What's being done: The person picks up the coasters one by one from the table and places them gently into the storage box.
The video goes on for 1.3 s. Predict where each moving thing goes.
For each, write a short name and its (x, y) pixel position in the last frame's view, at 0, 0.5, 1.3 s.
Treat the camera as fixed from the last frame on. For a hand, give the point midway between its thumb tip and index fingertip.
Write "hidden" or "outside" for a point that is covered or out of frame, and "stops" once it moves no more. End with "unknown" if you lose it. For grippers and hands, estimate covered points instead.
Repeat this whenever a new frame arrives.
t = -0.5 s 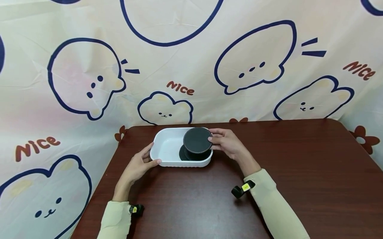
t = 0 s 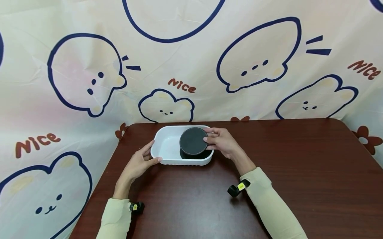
right hand: (199, 135) (197, 135) (222, 124)

